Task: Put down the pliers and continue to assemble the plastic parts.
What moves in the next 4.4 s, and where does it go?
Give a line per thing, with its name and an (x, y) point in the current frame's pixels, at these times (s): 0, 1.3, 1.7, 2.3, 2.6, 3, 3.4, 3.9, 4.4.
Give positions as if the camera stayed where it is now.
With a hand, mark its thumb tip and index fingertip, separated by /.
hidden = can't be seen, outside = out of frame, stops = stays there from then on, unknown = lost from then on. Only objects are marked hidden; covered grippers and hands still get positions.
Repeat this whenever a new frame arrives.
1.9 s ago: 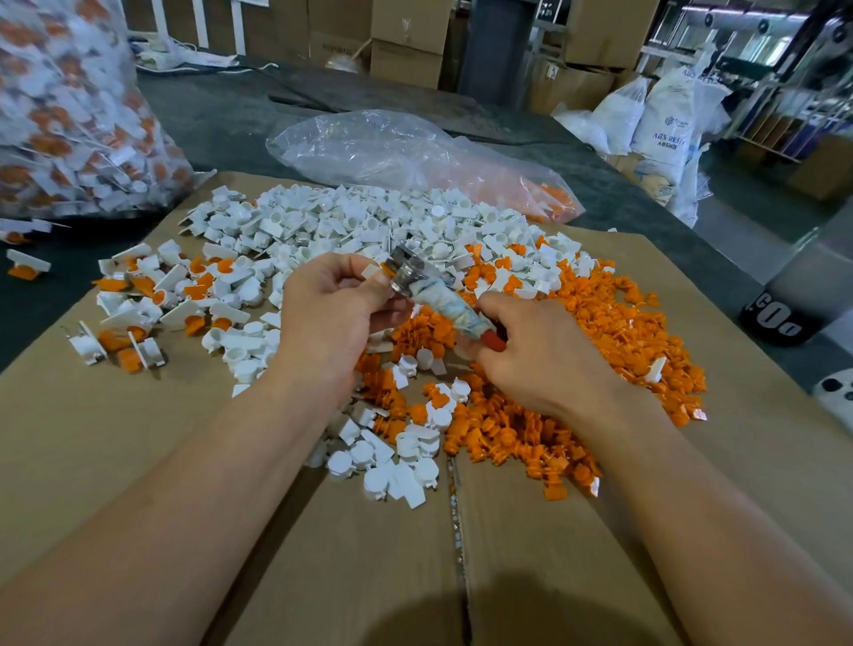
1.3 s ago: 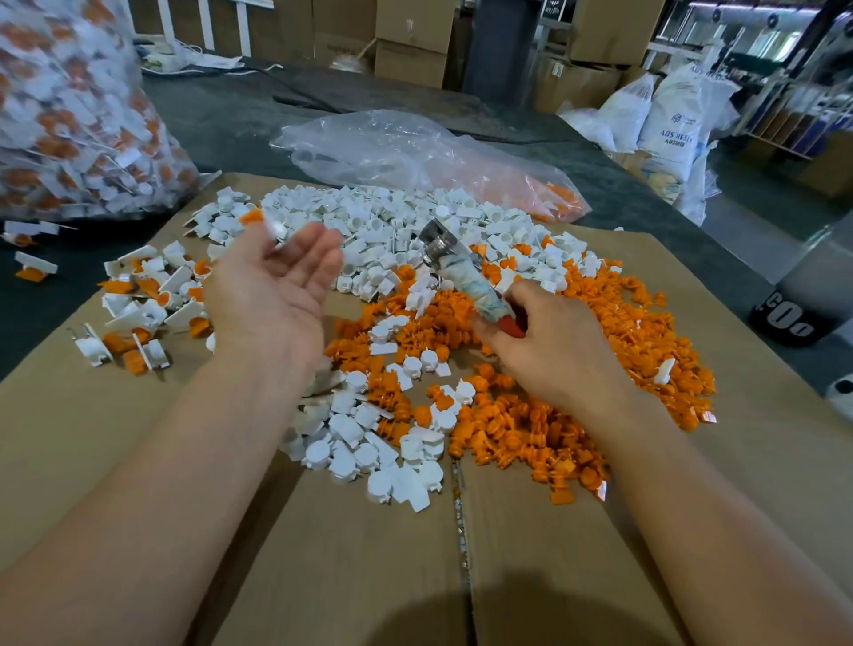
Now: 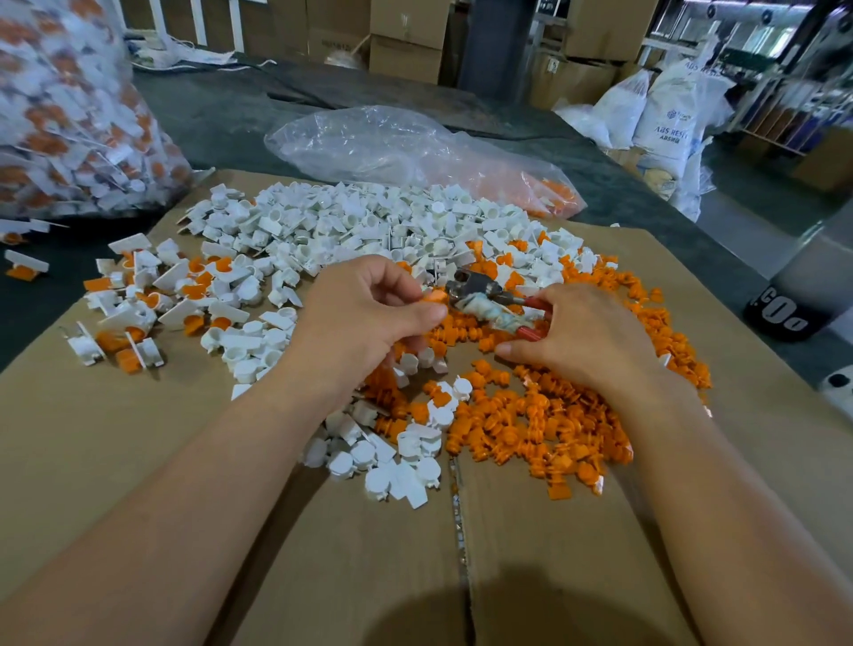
red-handled pliers with taped neck: (496, 308) (467, 284) stops
small white plastic part: hidden (414, 356) (432, 302) (444, 313) (446, 316) (450, 322) (445, 295) (432, 294) (429, 292)
small orange plastic part: hidden (470, 305) (455, 298) (454, 307) (454, 311) (457, 329) (458, 299) (449, 300) (448, 298)
left hand: (444, 309)/(423, 299) (425, 360)/(423, 346) (432, 289)/(446, 288) (441, 302)/(452, 301) (448, 308)/(452, 305) (453, 317)/(457, 309) (453, 316)/(461, 285) (441, 303)/(458, 278) (438, 313)/(463, 311)
right hand: (487, 344)/(526, 291) (464, 303)/(453, 286) (455, 295)/(457, 279) (447, 300)/(451, 308) (448, 303)/(452, 313) (455, 309)/(458, 320) (457, 293)/(458, 301) (439, 303)/(445, 308) (436, 313)/(441, 261)

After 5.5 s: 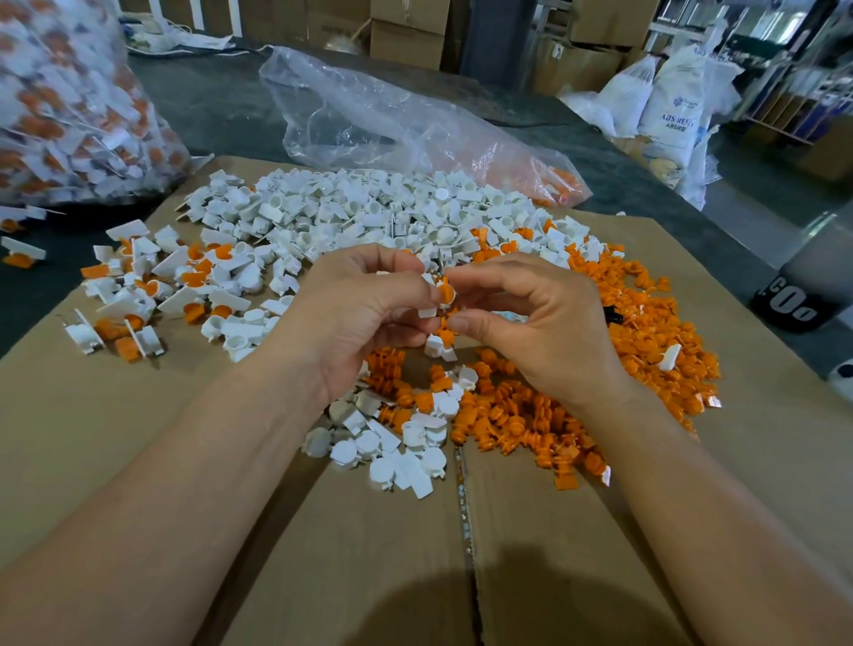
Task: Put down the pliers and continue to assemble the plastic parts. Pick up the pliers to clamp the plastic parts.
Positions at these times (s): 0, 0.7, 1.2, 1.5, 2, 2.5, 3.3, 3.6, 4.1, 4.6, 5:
red-handled pliers with taped neck: (507, 314) (507, 314) (507, 314) (507, 314) (507, 314) (508, 304) (503, 254) (474, 270) (469, 281) (464, 287) (459, 290)
small white plastic part: (431, 292) (433, 288) (435, 287) (431, 280) (432, 281) (423, 282) (388, 243) (385, 242) (385, 249) (382, 253) (378, 254)
small orange plastic part: (446, 293) (450, 302) (451, 300) (448, 289) (449, 290) (436, 281) (407, 245) (403, 242) (401, 246) (398, 254) (394, 255)
left hand: (442, 302)/(427, 273) (441, 312)/(433, 273) (445, 310)/(435, 271) (444, 297)/(425, 255) (445, 296)/(426, 256) (432, 289)/(411, 252) (406, 248)/(375, 210) (403, 246)/(372, 209) (401, 253)/(375, 220) (397, 257)/(371, 223) (394, 260)/(368, 223)
right hand: (444, 315)/(447, 249) (444, 306)/(439, 272) (444, 307)/(438, 278) (485, 263)/(491, 223) (510, 359)/(528, 278) (525, 340)/(536, 281) (491, 286)/(504, 246) (469, 304)/(480, 250) (466, 315)/(488, 296) (460, 322)/(488, 317) (464, 329)/(480, 320)

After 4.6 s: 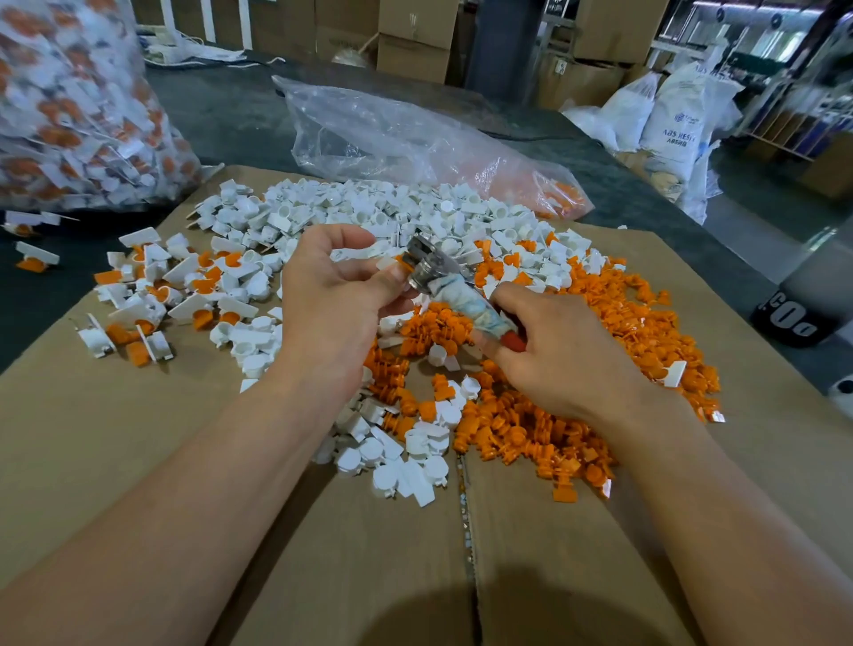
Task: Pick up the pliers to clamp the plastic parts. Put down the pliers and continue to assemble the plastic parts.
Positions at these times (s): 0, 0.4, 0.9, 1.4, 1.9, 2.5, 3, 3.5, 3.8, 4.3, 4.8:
red-handled pliers with taped neck: (469, 300) (464, 302) (459, 301) (502, 280) (511, 292) (511, 301) (466, 293) stops
small white plastic part: (388, 264) (384, 265) (380, 264) (279, 212) hidden hidden hidden hidden hidden hidden hidden
small orange plastic part: (404, 265) (400, 266) (396, 265) (260, 207) hidden hidden hidden hidden hidden hidden hidden
small white plastic part: hidden hidden hidden hidden hidden hidden (407, 283) (418, 296) (426, 288) (429, 292) (449, 292)
small orange plastic part: hidden hidden hidden hidden hidden hidden hidden hidden (474, 318) (465, 301) (459, 303)
left hand: (403, 268)/(378, 234) (400, 271)/(375, 235) (394, 270)/(369, 236) (271, 214)/(303, 229) (297, 232)/(299, 218) (299, 304)/(317, 286) (413, 293)/(411, 259) (446, 319)/(435, 286) (417, 285)/(435, 274) (428, 310)/(435, 292) (442, 303)/(454, 287)
right hand: (463, 332)/(491, 328) (467, 339)/(483, 331) (461, 335)/(483, 319) (494, 314)/(526, 279) (495, 324)/(537, 275) (491, 331)/(533, 283) (487, 294)/(502, 265) (436, 344)/(433, 326) (460, 321)/(475, 313) (466, 304)/(447, 269) (456, 301)/(464, 300)

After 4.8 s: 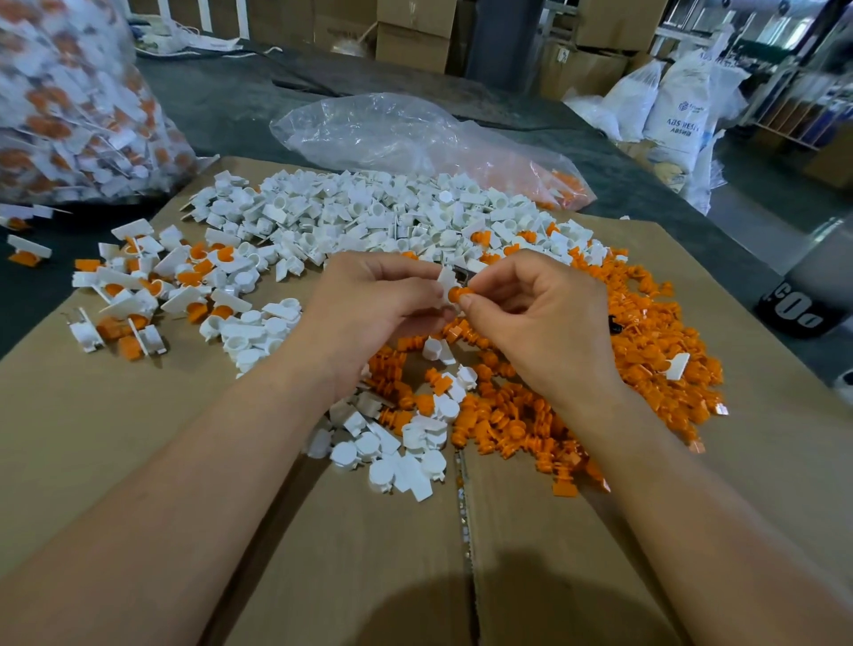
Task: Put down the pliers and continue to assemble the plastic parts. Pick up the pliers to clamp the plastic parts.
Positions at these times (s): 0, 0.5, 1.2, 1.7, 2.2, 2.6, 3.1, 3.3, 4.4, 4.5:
left hand: (440, 295)/(452, 279) (461, 306)/(472, 284) (442, 289)/(437, 287) (440, 287)/(439, 294) (449, 304)/(433, 297) (447, 290)/(435, 287) (448, 291)/(430, 288) (451, 299)/(434, 295) (443, 299)/(419, 293) (443, 297)/(419, 291)
right hand: (454, 293)/(462, 291) (461, 294)/(478, 293) (437, 304)/(444, 262) (449, 299)/(454, 269) (448, 303)/(443, 272) (442, 306)/(444, 259) (445, 300)/(445, 255) (446, 303)/(442, 274) (515, 267)/(528, 241) (514, 305)/(536, 265)

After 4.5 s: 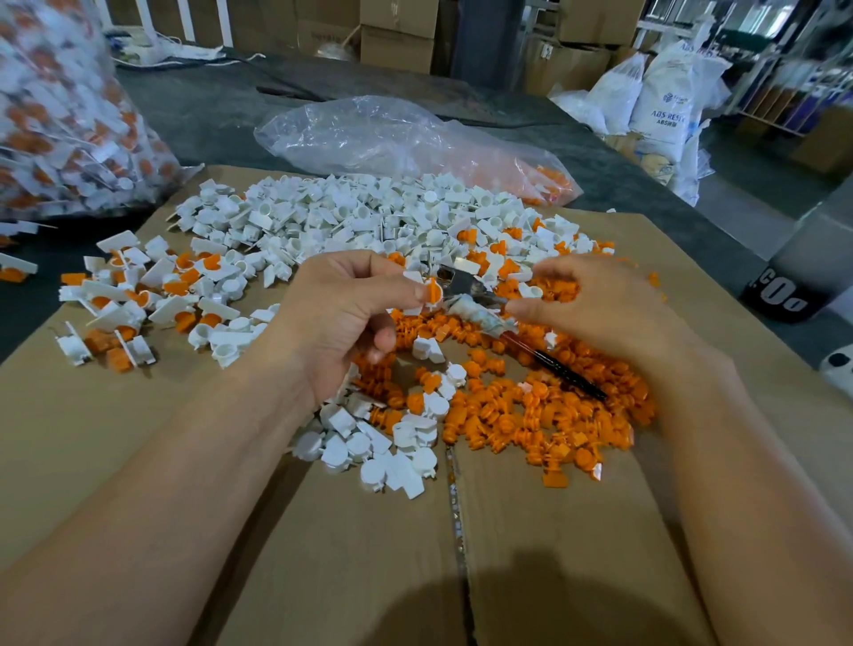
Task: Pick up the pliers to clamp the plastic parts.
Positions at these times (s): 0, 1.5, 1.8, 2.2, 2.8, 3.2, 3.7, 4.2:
red-handled pliers with taped neck: (486, 312) (539, 243) (604, 209) (602, 217) (554, 222) (512, 240) (472, 269) (454, 279)
small white plastic part: (416, 280) (392, 243) (396, 244) (438, 294) (425, 290) (386, 238) (374, 229) (372, 237)
small orange plastic part: (433, 290) (411, 251) (414, 253) (456, 303) (442, 297) (405, 240) (396, 232) (391, 238)
left hand: (428, 296)/(403, 291) (414, 254)/(390, 255) (415, 257)/(395, 256) (448, 306)/(433, 304) (442, 303)/(425, 297) (404, 244)/(393, 245) (396, 237)/(381, 236) (390, 244)/(386, 243)
right hand: (499, 301)/(521, 261) (512, 244)/(532, 251) (558, 204)/(557, 243) (583, 193)/(540, 224) (508, 242)/(489, 208) (480, 274)/(493, 261) (453, 296)/(460, 259) (440, 307)/(446, 286)

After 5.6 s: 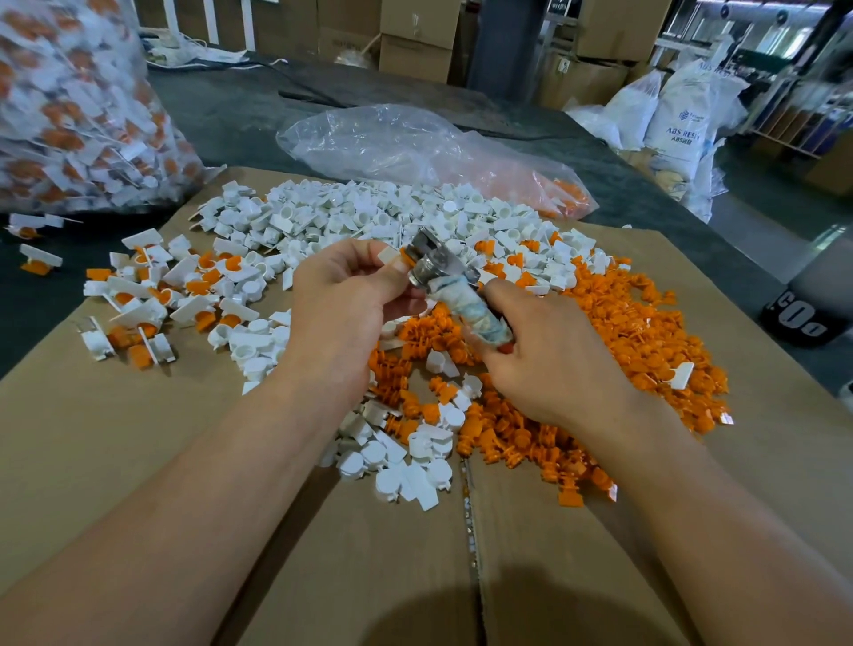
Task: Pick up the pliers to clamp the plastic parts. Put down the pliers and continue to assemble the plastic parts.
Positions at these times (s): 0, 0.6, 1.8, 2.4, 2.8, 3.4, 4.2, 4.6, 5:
red-handled pliers with taped neck: (467, 301) (505, 293) (493, 310) (497, 309) (480, 288) (480, 288) (480, 288) hidden hidden
small white plastic part: (389, 254) (414, 278) hidden hidden hidden hidden hidden hidden hidden
small white plastic part: hidden hidden hidden (404, 316) (418, 297) (443, 300) (459, 316) (452, 309) (450, 304)
small orange plastic part: hidden hidden hidden hidden hidden (468, 291) (467, 302) stops
left hand: (409, 269)/(407, 268) (412, 265)/(415, 269) (227, 233)/(242, 222) (398, 321)/(396, 315) (415, 291)/(418, 278) (439, 306)/(455, 288) (454, 321)/(467, 303) (452, 316)/(466, 297) (458, 314)/(472, 294)
right hand: (457, 332)/(473, 319) (482, 324)/(521, 278) (468, 335)/(511, 287) (470, 327)/(511, 286) (445, 350)/(432, 335) (465, 298)/(458, 273) (466, 309)/(481, 295) (458, 311)/(469, 293) (461, 306)/(459, 270)

